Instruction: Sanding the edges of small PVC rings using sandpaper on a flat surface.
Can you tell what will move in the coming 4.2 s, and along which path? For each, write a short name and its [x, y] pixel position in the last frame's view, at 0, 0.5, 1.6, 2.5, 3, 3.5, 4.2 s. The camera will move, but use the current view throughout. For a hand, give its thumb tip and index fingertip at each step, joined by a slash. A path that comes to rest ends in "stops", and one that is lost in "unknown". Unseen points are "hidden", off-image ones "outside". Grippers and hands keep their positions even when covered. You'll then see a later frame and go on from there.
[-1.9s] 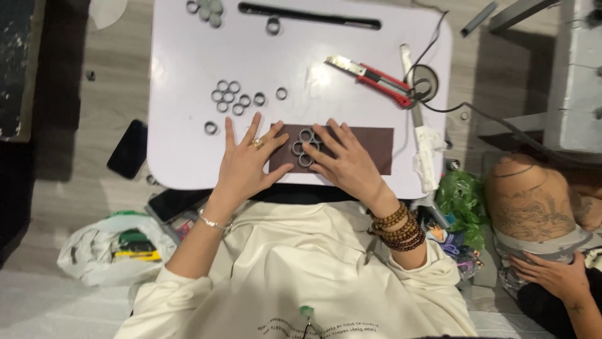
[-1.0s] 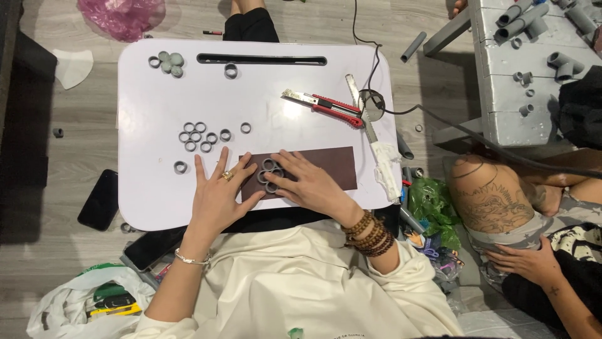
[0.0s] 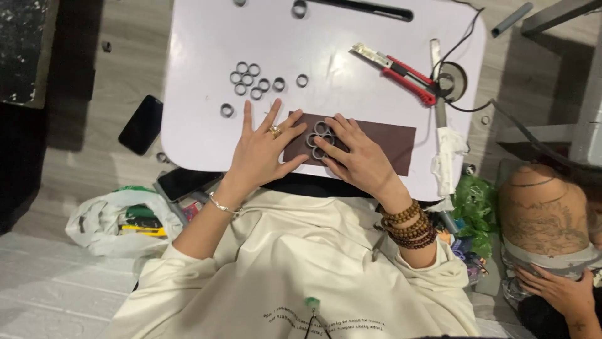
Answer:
cluster of gray PVC rings: [324, 140] [345, 146] [332, 146] [339, 149] [343, 150] [340, 150] [346, 151]
left hand: [307, 156]/[305, 126] [303, 161]/[304, 126] [304, 162]/[304, 124] stops
right hand: [324, 157]/[311, 137] [340, 161]/[332, 142] [327, 162]/[323, 143] [333, 164]/[328, 144] [339, 165]/[331, 144] [337, 166]/[330, 146] [342, 169]/[352, 125]

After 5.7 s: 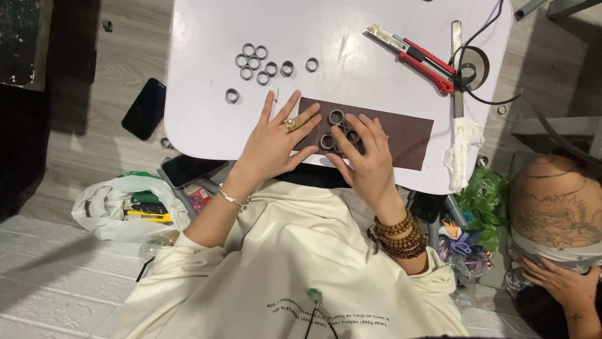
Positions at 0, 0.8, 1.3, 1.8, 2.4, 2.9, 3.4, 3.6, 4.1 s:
cluster of gray PVC rings: [342, 133] [340, 128] [345, 125] [339, 130] [346, 133] [349, 135] [360, 132] [366, 132] [359, 122]
left hand: [318, 148]/[321, 117] [317, 149]/[319, 120] [313, 145]/[318, 117] [312, 150]/[314, 117] [314, 152]/[316, 115] [315, 155]/[314, 110] [326, 156]/[316, 118] stops
right hand: [325, 150]/[332, 127] [332, 142]/[321, 129] [333, 138]/[325, 127] [327, 145]/[316, 131] [334, 145]/[324, 135] [336, 151]/[329, 138] [336, 141]/[346, 118] [336, 148]/[345, 120] [329, 140]/[338, 110]

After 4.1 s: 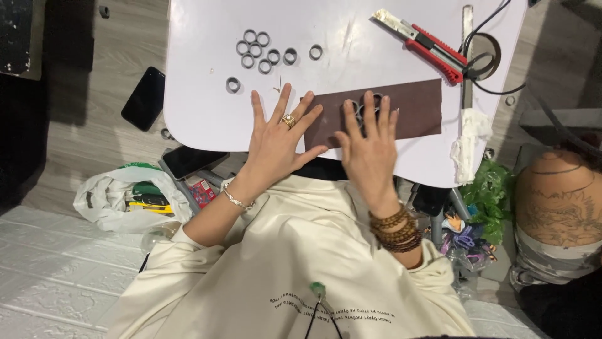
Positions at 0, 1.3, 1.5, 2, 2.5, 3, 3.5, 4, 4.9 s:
cluster of gray PVC rings: [365, 113] [349, 115] [344, 114] [344, 114] [344, 114] [346, 115] [348, 116] [351, 108] [360, 107]
right hand: [334, 131]/[344, 100] [329, 124]/[338, 92] [366, 85]/[384, 38] [331, 94]/[345, 20] [322, 99]/[333, 34] [333, 102]/[349, 40] [337, 123]/[351, 84] [347, 127]/[344, 103] [352, 129]/[362, 106]

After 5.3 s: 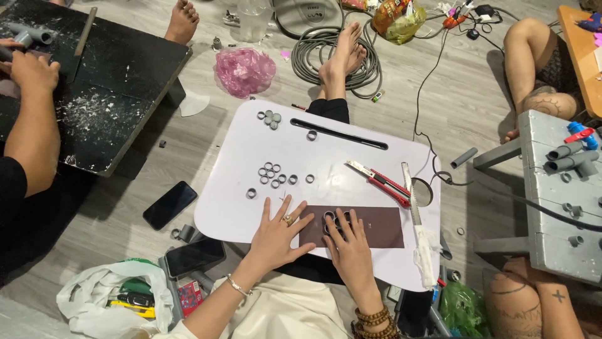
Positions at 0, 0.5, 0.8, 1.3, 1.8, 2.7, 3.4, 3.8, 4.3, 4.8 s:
cluster of gray PVC rings: [338, 224] [342, 226] [337, 228] [342, 229] [341, 230] [329, 232] [336, 225] [333, 225] [342, 229] [344, 225]
right hand: [325, 238]/[326, 215] [329, 238]/[329, 219] [325, 240]/[323, 222] [330, 240]/[329, 223] [329, 237]/[329, 219] [319, 239]/[314, 225] [324, 227]/[321, 213] [322, 227]/[319, 212] [332, 232]/[328, 218] [332, 227]/[330, 212]

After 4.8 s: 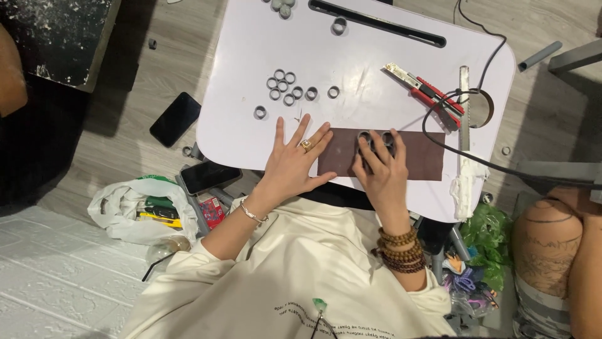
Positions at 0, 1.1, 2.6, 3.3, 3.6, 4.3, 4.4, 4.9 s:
cluster of gray PVC rings: [375, 147] [369, 147] [361, 148] [361, 152] [359, 156] [359, 159] [367, 153] [364, 161]
right hand: [361, 153]/[360, 137] [355, 153]/[354, 138] [346, 155]/[344, 140] [344, 160]/[344, 143] [345, 163]/[343, 148] [346, 168]/[345, 150] [350, 161]/[351, 144] [349, 169]/[350, 154]

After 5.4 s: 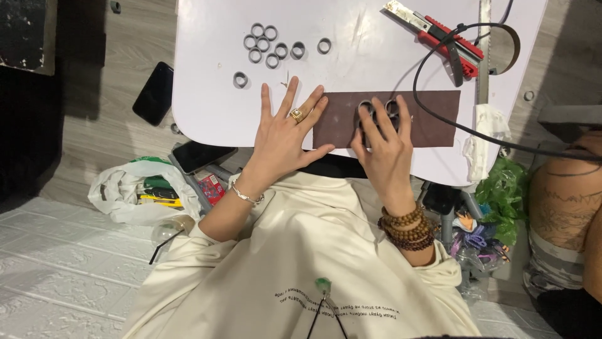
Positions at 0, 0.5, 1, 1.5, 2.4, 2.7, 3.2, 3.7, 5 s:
cluster of gray PVC rings: [378, 119] [370, 122] [367, 123] [365, 118] [371, 121] [364, 120] [372, 115] [369, 110] [347, 114]
right hand: [361, 127]/[360, 106] [354, 134]/[350, 108] [352, 131]/[351, 106] [351, 126]/[349, 101] [355, 128]/[352, 105] [349, 130]/[346, 108] [358, 126]/[354, 103] [354, 119]/[349, 99] [334, 124]/[327, 106]

